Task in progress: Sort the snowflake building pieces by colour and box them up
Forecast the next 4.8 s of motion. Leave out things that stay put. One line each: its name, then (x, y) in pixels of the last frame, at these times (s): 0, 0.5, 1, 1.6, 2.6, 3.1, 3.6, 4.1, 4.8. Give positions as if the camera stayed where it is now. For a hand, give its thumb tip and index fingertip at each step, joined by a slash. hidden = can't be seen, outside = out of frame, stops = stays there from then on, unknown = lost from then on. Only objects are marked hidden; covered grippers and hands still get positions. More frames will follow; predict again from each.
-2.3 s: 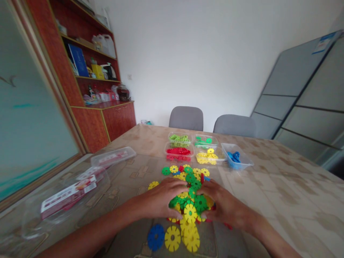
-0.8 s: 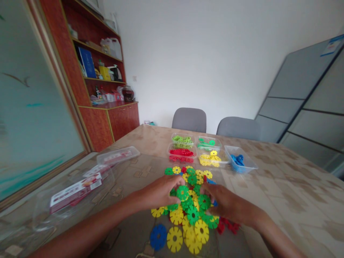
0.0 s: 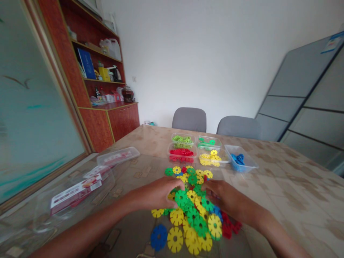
bunch of green snowflake pieces: (183, 200) (183, 203) (182, 202) (187, 207) (191, 205) (200, 188) (209, 146) (207, 142) (207, 142)
left hand: (175, 208)/(185, 192) (181, 214)/(190, 197) (180, 215)/(190, 197) (184, 216)/(193, 198) (187, 216)/(194, 192) (186, 201)/(189, 176) (177, 193)/(187, 177) (175, 185)/(183, 173) (178, 180)/(182, 176)
right hand: (207, 197)/(205, 200) (210, 215)/(200, 200) (210, 242)/(195, 217) (201, 225)/(195, 214) (190, 201)/(198, 196) (198, 185)/(205, 182) (209, 140)/(211, 144) (212, 136)/(211, 137) (208, 183)/(203, 184)

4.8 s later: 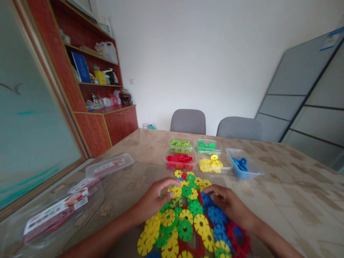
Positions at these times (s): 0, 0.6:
right hand: (209, 195)/(204, 195) (209, 186)/(207, 185)

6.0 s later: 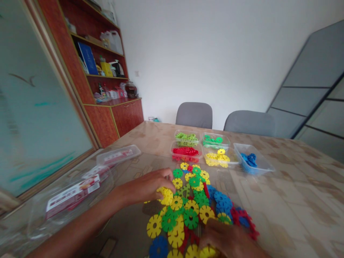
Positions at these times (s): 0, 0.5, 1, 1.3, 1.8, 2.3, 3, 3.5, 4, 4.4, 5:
bunch of yellow snowflake pieces: (166, 196) (166, 197) (173, 200) (193, 215) (200, 219) (224, 150) (217, 158) (217, 158) hidden hidden hidden
small stack of yellow snowflake pieces: (208, 252) (207, 247) (206, 235) (202, 228) (202, 223) (224, 152) (218, 159) hidden hidden hidden hidden
bunch of blue snowflake pieces: (223, 203) (223, 203) (223, 203) (223, 203) (223, 203) (223, 203) (223, 203) (210, 200) (211, 203) (214, 203) (219, 204)
left hand: (163, 198)/(175, 195) (164, 197)/(176, 197) (172, 202)/(173, 197) (196, 220)/(189, 208) (196, 214)/(196, 210) (183, 189)/(184, 187) (147, 198)/(158, 183) (166, 199)/(177, 191) (177, 211)/(185, 202) stops
right hand: outside/(201, 256) (216, 254)/(198, 246) (208, 241)/(207, 239) (202, 230)/(207, 228) (201, 227)/(200, 219) (223, 151)/(225, 150) (231, 211)/(220, 193) (221, 205)/(210, 197) (210, 211)/(207, 199) (213, 210)/(211, 200) (218, 206)/(222, 212)

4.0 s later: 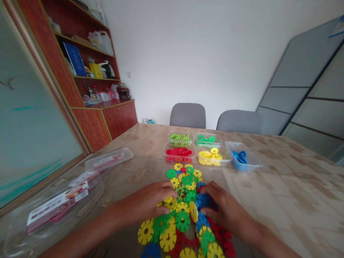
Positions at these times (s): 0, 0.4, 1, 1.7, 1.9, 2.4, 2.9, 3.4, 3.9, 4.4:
bunch of blue snowflake pieces: (203, 201) (206, 201) (210, 202) (212, 203) (216, 203) (236, 218) (236, 201) (250, 152) (242, 157) (242, 157)
right hand: (204, 210)/(200, 198) (206, 209)/(204, 199) (210, 204)/(214, 210) (212, 206)/(214, 204) (216, 204)/(216, 203) (245, 229)/(228, 209) (232, 205)/(229, 202) (245, 150)/(246, 150) (233, 178)/(228, 176) (230, 171)/(226, 174)

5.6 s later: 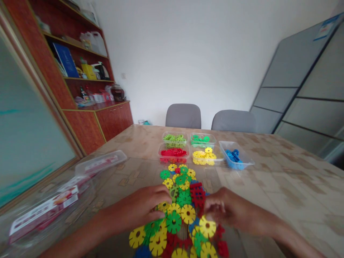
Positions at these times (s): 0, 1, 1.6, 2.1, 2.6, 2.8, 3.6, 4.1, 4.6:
small stack of yellow snowflake pieces: hidden (200, 203) (199, 201) (189, 203) (189, 202) (188, 203) (211, 197) (213, 210) (213, 210)
bunch of yellow snowflake pieces: hidden (164, 225) (164, 225) (163, 226) (163, 226) (163, 226) (139, 221) (145, 195) (156, 186)
right hand: (207, 214)/(212, 223) (198, 203)/(199, 208) (197, 203)/(199, 209) (189, 209)/(182, 200) (190, 210)/(186, 193) (189, 210)/(185, 194) (213, 198)/(215, 199) (215, 213)/(211, 208) (216, 217)/(207, 208)

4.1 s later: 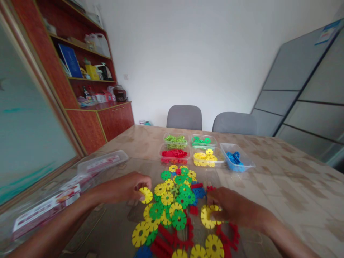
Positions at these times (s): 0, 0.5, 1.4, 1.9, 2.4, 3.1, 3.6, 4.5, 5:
small stack of yellow snowflake pieces: (213, 212) (213, 212) (194, 207) (187, 214) (196, 196) (204, 157) (204, 157) hidden hidden
bunch of yellow snowflake pieces: (146, 195) (157, 187) (166, 199) (182, 213) (194, 196) (203, 157) (203, 157) hidden hidden
green snowflake piece: (179, 219) (179, 219) (179, 219) (179, 219) (179, 219) (179, 219) (172, 225) hidden hidden
left hand: (144, 199)/(145, 198) (158, 190)/(161, 184) (166, 204)/(164, 197) (177, 221)/(179, 214) (176, 224)/(186, 192) (177, 226)/(187, 212) (178, 245)/(190, 216) outside/(179, 236) (160, 255)/(168, 237)
right hand: (215, 215)/(212, 210) (216, 220)/(207, 210) (191, 210)/(198, 206) (187, 225)/(186, 215) (195, 198)/(195, 198) (209, 150)/(209, 150) (225, 207)/(217, 197) (208, 197)/(201, 198) (194, 226)/(191, 226)

